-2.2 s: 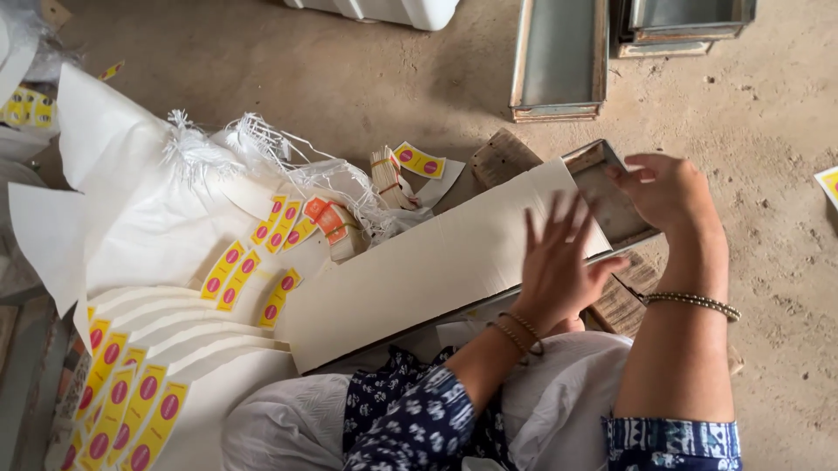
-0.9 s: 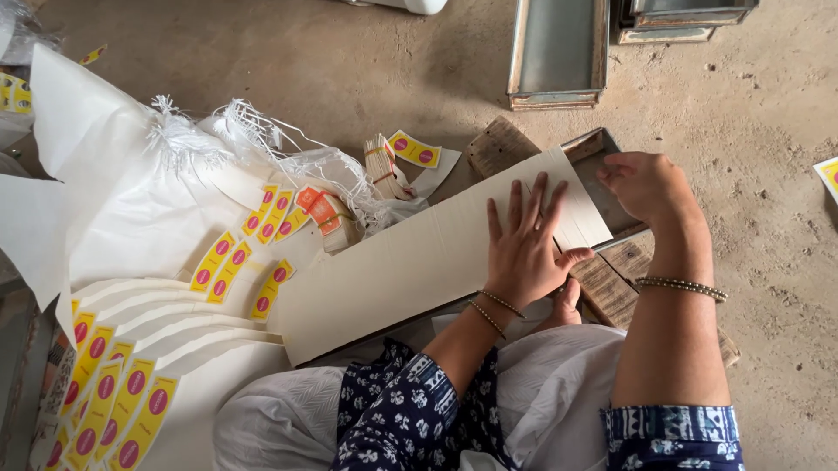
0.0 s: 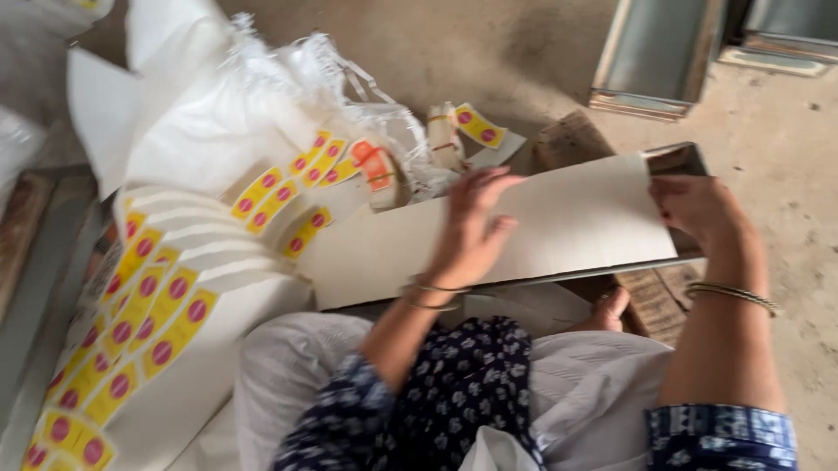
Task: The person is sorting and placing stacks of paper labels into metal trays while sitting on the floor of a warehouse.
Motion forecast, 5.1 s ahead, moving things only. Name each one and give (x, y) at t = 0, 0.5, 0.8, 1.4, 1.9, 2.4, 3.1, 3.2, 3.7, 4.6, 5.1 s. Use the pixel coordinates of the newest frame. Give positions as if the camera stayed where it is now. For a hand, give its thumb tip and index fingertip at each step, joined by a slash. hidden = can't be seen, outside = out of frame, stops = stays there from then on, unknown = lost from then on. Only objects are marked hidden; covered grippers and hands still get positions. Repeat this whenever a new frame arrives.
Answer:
thick stack of yellow paper labels: (266, 199) (266, 199) (266, 199) (244, 204) (247, 204) (245, 211) (289, 229) (346, 266) outside outside outside
left hand: (514, 218)/(515, 183) (355, 203)/(357, 195) (287, 264)/(289, 245) (239, 240)/(253, 225) (240, 236)/(187, 225) (239, 246)/(185, 232) (234, 247)/(186, 229) (230, 247)/(185, 227) (458, 462)/(468, 440) outside outside/(439, 430)
right hand: (662, 194)/(652, 185) (528, 164)/(518, 159) (331, 160)/(342, 174) (291, 177)/(312, 176) (280, 204)/(291, 193) (280, 206)/(289, 194) (348, 218)/(362, 188) (396, 251)/(410, 221) (540, 428)/(547, 403) outside (493, 447)/(524, 430)

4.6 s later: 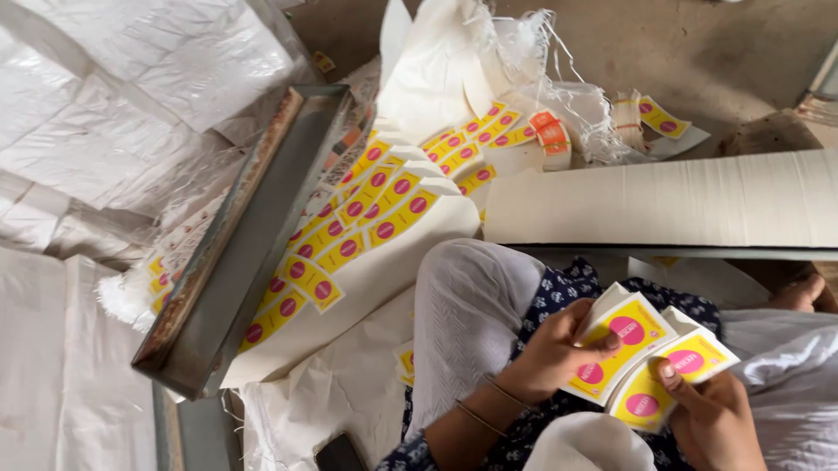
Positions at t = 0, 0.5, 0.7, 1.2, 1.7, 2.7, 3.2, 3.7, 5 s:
thick stack of yellow paper labels: (642, 360) (630, 313) (612, 313) (593, 313) (623, 344) (726, 411) (774, 405) (746, 394) (754, 401)
left hand: (618, 334)/(614, 312) (608, 297)/(594, 271) (582, 280)/(580, 275) (565, 279)/(559, 271) (506, 276)/(517, 279) (667, 444)/(681, 339) (716, 405)/(796, 358) (655, 336)/(705, 305) (700, 409)/(793, 344)
right hand: (664, 355)/(654, 336) (618, 314)/(648, 307) (632, 307)/(629, 299) (609, 316)/(605, 308) (630, 345)/(624, 337) (756, 440)/(747, 351) (738, 438)/outside (720, 426)/outside (719, 444)/(833, 375)

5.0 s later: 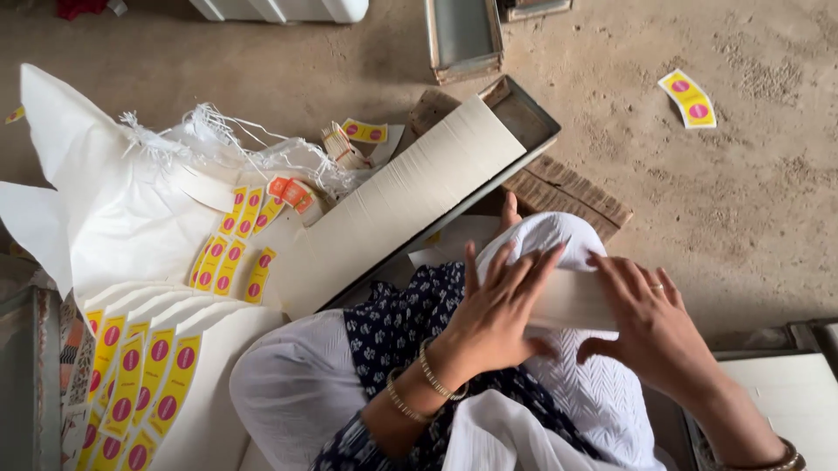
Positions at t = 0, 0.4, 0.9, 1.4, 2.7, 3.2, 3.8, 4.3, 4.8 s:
thick stack of yellow paper labels: (574, 300) (569, 294) (557, 299) (561, 300) (558, 290) (548, 292) (552, 299) (576, 300) (567, 295)
left hand: (547, 335)/(556, 250) (535, 292)/(552, 249) (467, 306)/(492, 253) (485, 322)/(501, 251) (516, 286)/(524, 232) (475, 305)/(495, 247) (478, 310)/(500, 239) (595, 286)/(566, 243) (581, 318)/(556, 247)
right hand: (577, 349)/(594, 250) (571, 329)/(591, 257) (560, 324)/(582, 259) (571, 328)/(588, 263) (560, 324)/(593, 254) (556, 325)/(583, 254) (568, 339)/(580, 264) (571, 338)/(593, 258) (558, 330)/(597, 270)

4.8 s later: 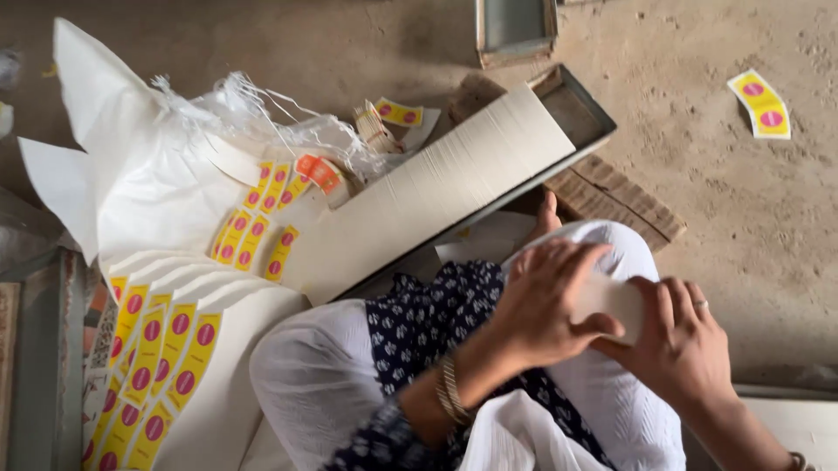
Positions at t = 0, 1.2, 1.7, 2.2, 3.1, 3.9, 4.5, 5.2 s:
thick stack of yellow paper labels: (609, 304) (583, 96) (577, 101) (573, 103) (576, 105) (590, 94) (580, 90) (608, 98)
left hand: (625, 332)/(602, 252) (557, 126)/(553, 107) (550, 122)/(528, 79) (545, 117)/(526, 74) (592, 151)/(549, 96) (594, 126)/(543, 80) (611, 137)/(584, 76) (580, 120)/(557, 70)
right hand: (594, 338)/(643, 280) (576, 121)/(616, 96) (566, 133)/(605, 105) (565, 132)/(599, 91) (614, 74)/(633, 61) (613, 103)/(605, 89) (615, 106)/(606, 93) (584, 115)/(577, 97)

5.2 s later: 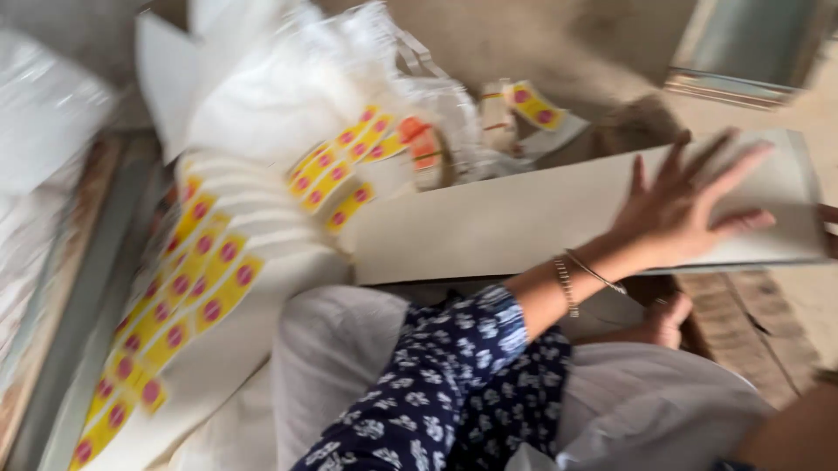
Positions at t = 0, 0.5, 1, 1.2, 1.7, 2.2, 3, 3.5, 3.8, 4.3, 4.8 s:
thin stack of yellow paper labels: (322, 177) (322, 177) (307, 194) (297, 192) (309, 178) (350, 139) outside outside outside outside outside
left hand: (735, 228)/(739, 154) (345, 176)/(351, 160) (338, 173)/(340, 177) (329, 171)/(334, 172) (298, 155)/(297, 144) (301, 141)/(300, 136) (453, 467)/(451, 444) (477, 442)/(474, 411) outside/(496, 418) outside (605, 413)/(642, 407)

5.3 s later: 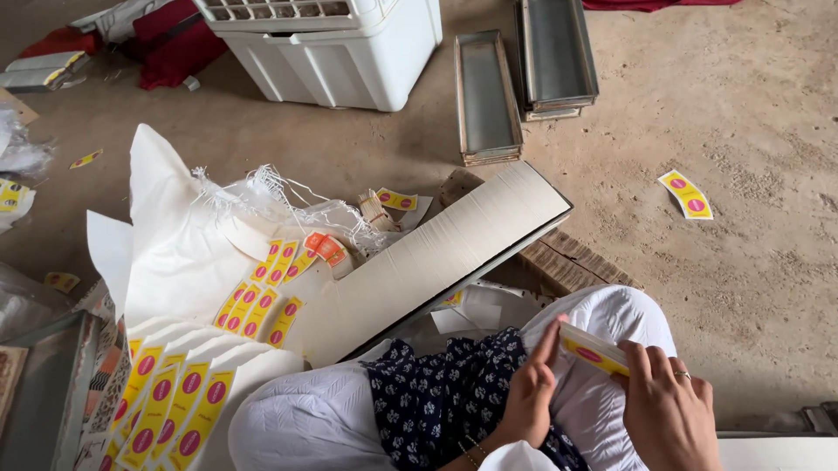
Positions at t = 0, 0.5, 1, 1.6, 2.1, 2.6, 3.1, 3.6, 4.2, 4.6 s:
thin stack of yellow paper labels: (596, 353) (624, 366) (601, 354) (596, 354) (588, 338) (604, 195) (541, 187) (544, 192) (544, 197) (542, 200)
left hand: (528, 357)/(540, 314) (622, 369)/(618, 331) (514, 336)/(538, 302) (563, 347)/(554, 302) (574, 328)/(584, 325) (538, 180)/(515, 153) (539, 187)/(497, 151) (537, 187)/(499, 153) (531, 188)/(499, 151) (532, 182)/(499, 150)
right hand: (624, 378)/(630, 348) (629, 367)/(641, 344) (606, 374)/(629, 333) (597, 372)/(620, 342) (617, 372)/(611, 340) (605, 190)/(609, 178) (539, 180)/(540, 171) (542, 184)/(543, 176) (524, 184)/(536, 189) (526, 185)/(535, 185)

